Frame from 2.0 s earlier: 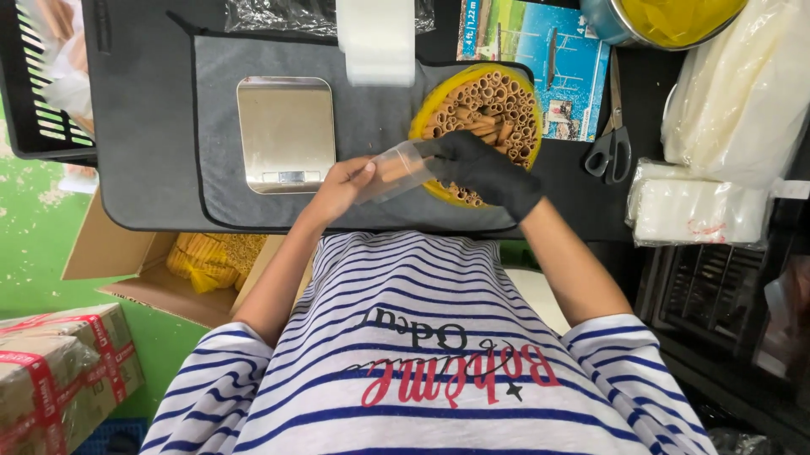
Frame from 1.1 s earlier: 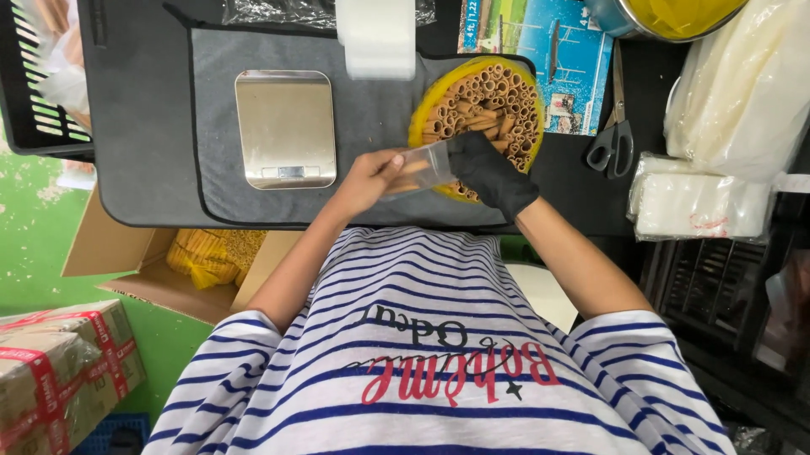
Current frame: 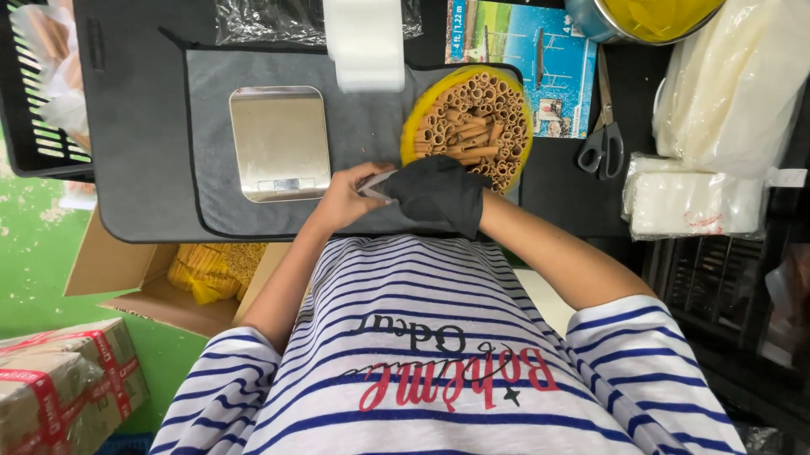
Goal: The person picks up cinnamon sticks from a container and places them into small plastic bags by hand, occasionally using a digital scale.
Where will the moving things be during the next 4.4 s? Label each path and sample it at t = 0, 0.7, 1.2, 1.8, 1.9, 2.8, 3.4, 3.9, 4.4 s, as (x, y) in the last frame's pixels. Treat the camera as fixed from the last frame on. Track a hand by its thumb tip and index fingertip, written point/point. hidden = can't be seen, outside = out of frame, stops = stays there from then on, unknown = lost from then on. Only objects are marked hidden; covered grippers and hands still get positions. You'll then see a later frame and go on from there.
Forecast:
small clear plastic bag: (376, 186) (266, 149) (271, 151) (271, 151) (271, 151) (270, 149) (269, 147) (376, 157) (411, 171)
cinnamon stick: hidden hidden hidden hidden (479, 136) (514, 132) (506, 130) (492, 122) (435, 165)
left hand: (392, 205)/(396, 173) (299, 158)/(275, 129) (273, 194)/(184, 168) (296, 185)/(218, 141) (299, 182)/(223, 138) (306, 171)/(235, 123) (298, 171)/(227, 128) (383, 187)/(359, 180) (407, 195)/(397, 163)
right hand: (389, 192)/(385, 181) (524, 117)/(518, 119) (475, 138)/(481, 135) (478, 139)/(483, 130) (484, 137)/(486, 131) (544, 113)/(540, 119) (512, 128)/(526, 133) (514, 108)/(517, 110) (452, 148)/(461, 144)

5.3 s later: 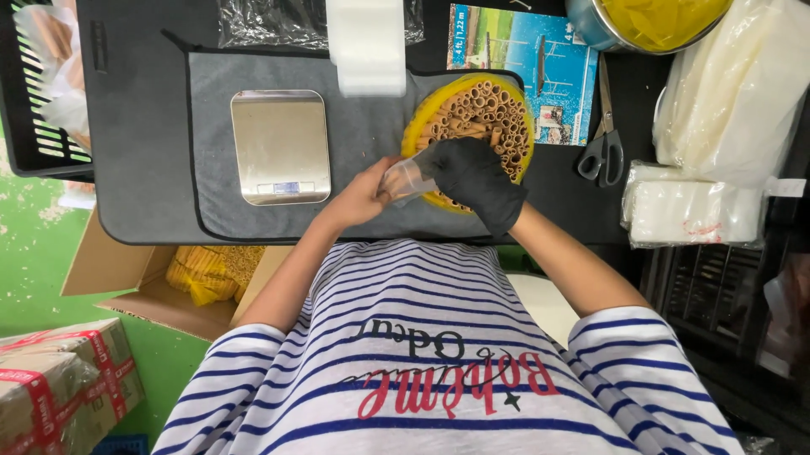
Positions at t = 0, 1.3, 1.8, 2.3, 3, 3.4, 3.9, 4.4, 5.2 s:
small clear plastic bag: (405, 179) (267, 142) (268, 140) (268, 140) (378, 190) (386, 192) (365, 208) (71, 145) hidden
left hand: (393, 196)/(406, 158) (292, 163)/(241, 113) (239, 187)/(136, 142) (269, 181)/(185, 118) (387, 178)/(391, 173) (388, 183)/(397, 186) (355, 199)/(362, 200) (23, 172)/(29, 186) (371, 99)/(375, 67)
right hand: (426, 171)/(424, 161) (495, 158)/(494, 127) (517, 168)/(543, 138) (481, 160)/(511, 130) (407, 172)/(412, 162) (397, 174)/(419, 171) (393, 195)/(409, 186) (449, 179)/(459, 135) (478, 178)/(491, 148)

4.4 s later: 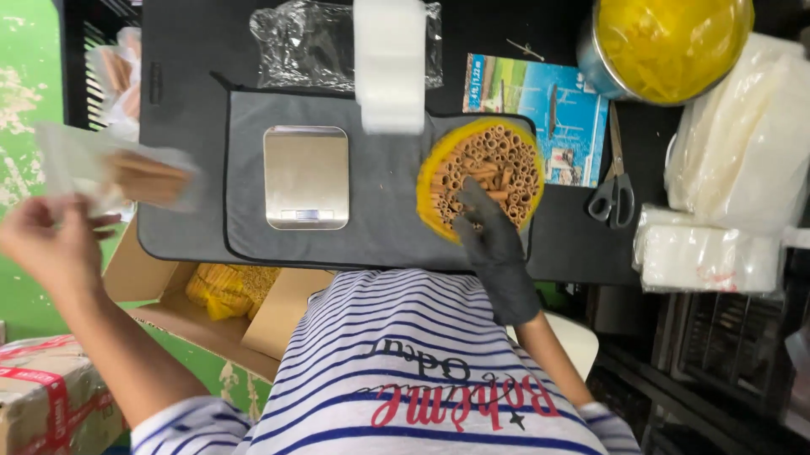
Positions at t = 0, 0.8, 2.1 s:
small clear plastic bag: (390, 66) (398, 52) (437, 181)
left hand: (79, 196)/(82, 209) (390, 139)/(396, 111) (454, 177)/(437, 200)
right hand: (456, 221)/(467, 181) (484, 221)/(498, 193) (468, 199)/(465, 193)

